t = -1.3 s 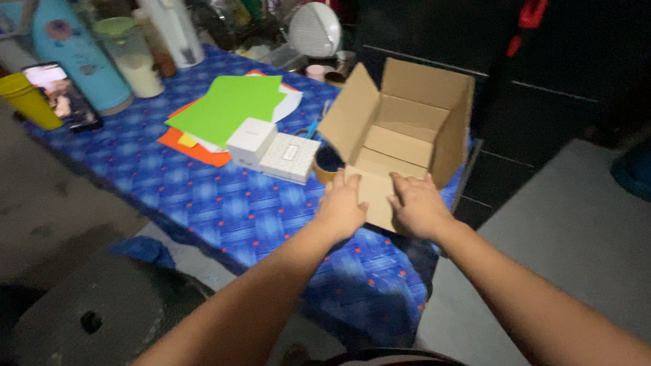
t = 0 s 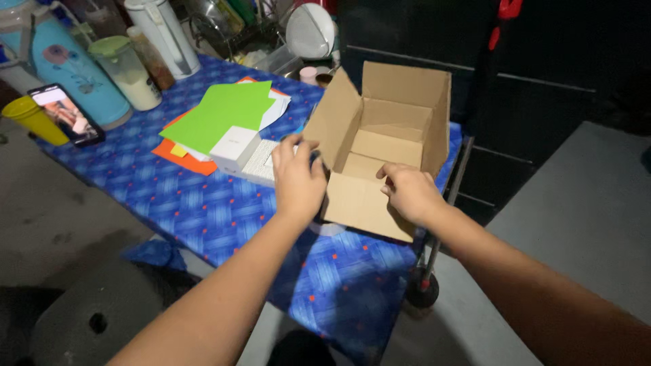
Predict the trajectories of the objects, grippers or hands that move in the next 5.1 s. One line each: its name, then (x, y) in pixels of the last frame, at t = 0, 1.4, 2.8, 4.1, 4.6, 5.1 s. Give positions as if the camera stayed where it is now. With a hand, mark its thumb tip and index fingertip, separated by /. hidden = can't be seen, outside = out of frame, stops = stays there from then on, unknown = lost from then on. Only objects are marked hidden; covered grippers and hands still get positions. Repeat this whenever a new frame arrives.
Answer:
open cardboard box: (384, 147) (374, 138) (372, 108) stops
blue-handled scissors: hidden (299, 119) (272, 95) (319, 158) (319, 156) (304, 143)
stack of white paper sheets: (273, 110) (273, 110) (273, 110) (282, 100) (275, 95) (248, 70)
left hand: (318, 163)/(315, 145) (308, 143)/(305, 132) (278, 104)/(276, 112) (289, 115)/(282, 114) (276, 101)/(273, 99) (224, 48)/(223, 46)
right hand: (382, 190)/(382, 177) (330, 163)/(340, 151) (363, 164)/(375, 157) (315, 183)/(318, 184) (317, 181)/(320, 183) (299, 170)/(300, 174)

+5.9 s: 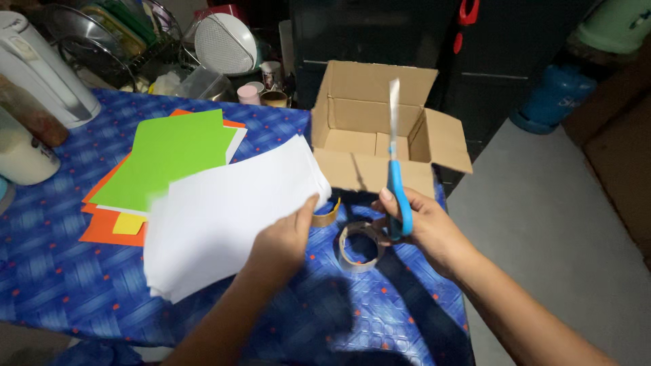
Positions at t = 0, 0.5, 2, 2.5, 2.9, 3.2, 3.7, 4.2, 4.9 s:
open cardboard box: (378, 134) (393, 136) (384, 136) (385, 135) (391, 131) (389, 130) (411, 111) (439, 107) (408, 125)
blue-handled scissors: (394, 168) (400, 147) (408, 137) (408, 135) (419, 126) (432, 114) (430, 90) (423, 82) (392, 136)
stack of white paper sheets: (232, 219) (254, 224) stops
single white paper sheet: (235, 142) (235, 142) (230, 120) (211, 92) (192, 39) (193, 73) (306, 181) (353, 198) (314, 179)
left hand: (301, 227)/(313, 195) (277, 181)/(282, 177) (239, 132)/(238, 126) (222, 103)/(223, 97) outside (270, 121)/(287, 90) (332, 156)/(327, 149) (350, 170)/(339, 172) (310, 190)/(313, 203)
right hand: (384, 191)/(375, 211) (386, 176)/(396, 191) (395, 164)/(405, 172) (393, 164)/(406, 174) (403, 154)/(407, 162) (413, 138)/(411, 153) (430, 122)/(423, 135) (421, 120)/(412, 123) (419, 173)/(412, 153)

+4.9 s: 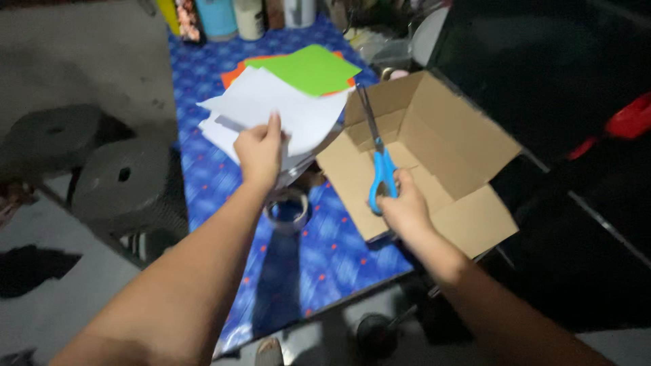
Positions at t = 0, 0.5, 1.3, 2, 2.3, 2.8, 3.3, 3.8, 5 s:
open cardboard box: (417, 168) (408, 163) (394, 162) (363, 145) (366, 157) (355, 134) (353, 138) (353, 138) (360, 132)
blue-handled scissors: (379, 153) (378, 161) (378, 182) (359, 131) (287, 149) (340, 198) (413, 155) (400, 235) (395, 221)
stack of white paper sheets: (229, 134) (249, 125) (212, 124) (158, 175) (175, 164) (167, 180) (184, 203) (215, 225) (201, 213)
single white paper sheet: (280, 112) (276, 109) (214, 104) (160, 168) (182, 167) (171, 182) (189, 203) (219, 225) (206, 213)
left hand: (277, 119)/(280, 135) (281, 154)/(236, 148) (195, 108)/(162, 89) (148, 174)/(133, 138) (159, 182)/(140, 149) (138, 205)/(119, 156) (152, 228)/(122, 192) (182, 257)/(163, 233) (333, 140)/(334, 132)
right hand: (372, 197)/(386, 182) (382, 195)/(395, 186) (388, 208)/(396, 190) (375, 167)/(380, 152) (291, 191)/(311, 174) (378, 207)/(362, 186) (389, 192)/(396, 193) (412, 257)/(420, 241) (368, 149)/(365, 129)

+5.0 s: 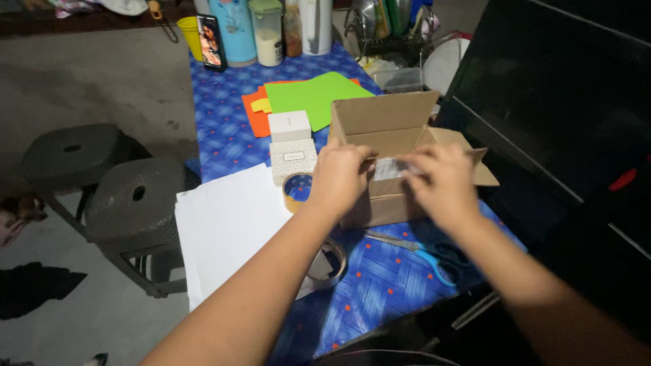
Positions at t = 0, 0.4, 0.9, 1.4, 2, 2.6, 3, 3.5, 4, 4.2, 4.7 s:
open cardboard box: (395, 161) (398, 163) (404, 163) (400, 166) (402, 163) (397, 162) (398, 163) (397, 162) (389, 163) (394, 163) (425, 167)
left hand: (369, 168)/(370, 160) (376, 178)/(377, 168) (387, 184)/(390, 172) (404, 173)/(408, 171) (405, 180)/(410, 168) (419, 168)/(420, 164) (421, 169)/(423, 169) (420, 174)/(433, 166) (424, 175)/(436, 160) (426, 176)/(438, 161) (435, 184)/(438, 180)
right hand: (404, 179)/(402, 159) (422, 173)/(426, 162) (433, 172)/(435, 168) (447, 168)/(449, 159) (462, 165)/(459, 155) (462, 163)/(459, 157) (457, 170)/(455, 157) (457, 168)/(459, 161) (457, 173)/(454, 163) (458, 177)/(453, 161) (446, 180)/(449, 176)

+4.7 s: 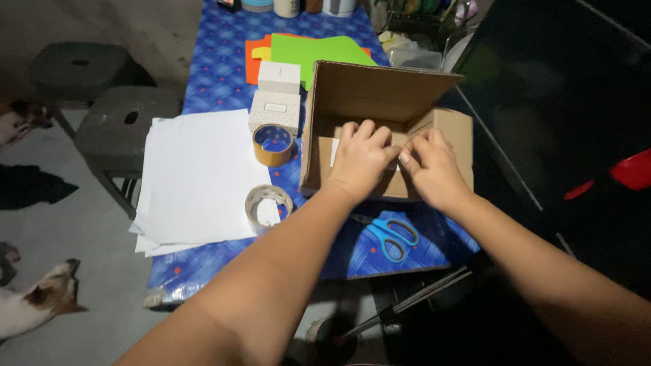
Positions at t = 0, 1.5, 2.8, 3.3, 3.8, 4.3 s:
open cardboard box: (384, 137) (360, 140) (375, 144) stops
scrap of white label: hidden (316, 182) (265, 205) (251, 209) (280, 205) (328, 212)
left hand: (389, 156)/(394, 152) (327, 179)/(311, 178) (281, 198)/(287, 211) (264, 211)/(288, 214) (301, 207)/(305, 215) (343, 205)/(344, 219)
right hand: (402, 155)/(408, 151) (345, 162)/(344, 153) (282, 216)/(281, 192) (262, 211)/(265, 198) (291, 207)/(293, 193) (332, 216)/(338, 209)

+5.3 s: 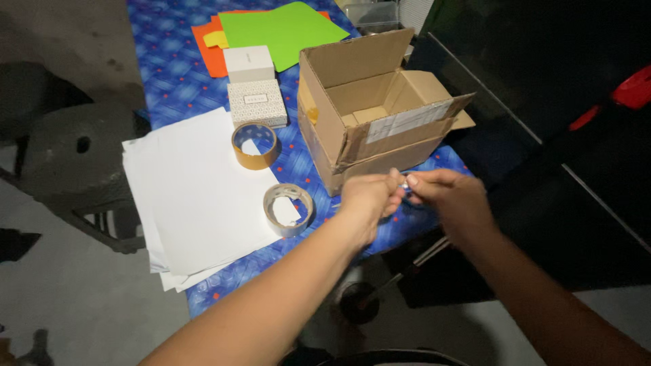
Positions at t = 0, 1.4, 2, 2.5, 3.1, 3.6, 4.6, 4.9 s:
open cardboard box: (376, 112) (373, 115) (370, 118) (355, 109) (357, 109) (358, 104) (345, 99) (341, 99)
left hand: (404, 173)/(406, 182) (364, 131)/(370, 130) (373, 143)/(380, 128) (411, 124)/(400, 118) (400, 104)/(398, 102) (411, 105)/(409, 94) (432, 109)/(434, 102) (429, 96)/(427, 95)
right hand: (417, 182)/(413, 182) (432, 101)/(435, 107) (436, 93)/(433, 106) (431, 92)/(424, 103) (431, 98)/(455, 81) (437, 86)/(434, 105) (439, 118)/(444, 107) (447, 127)/(446, 115)

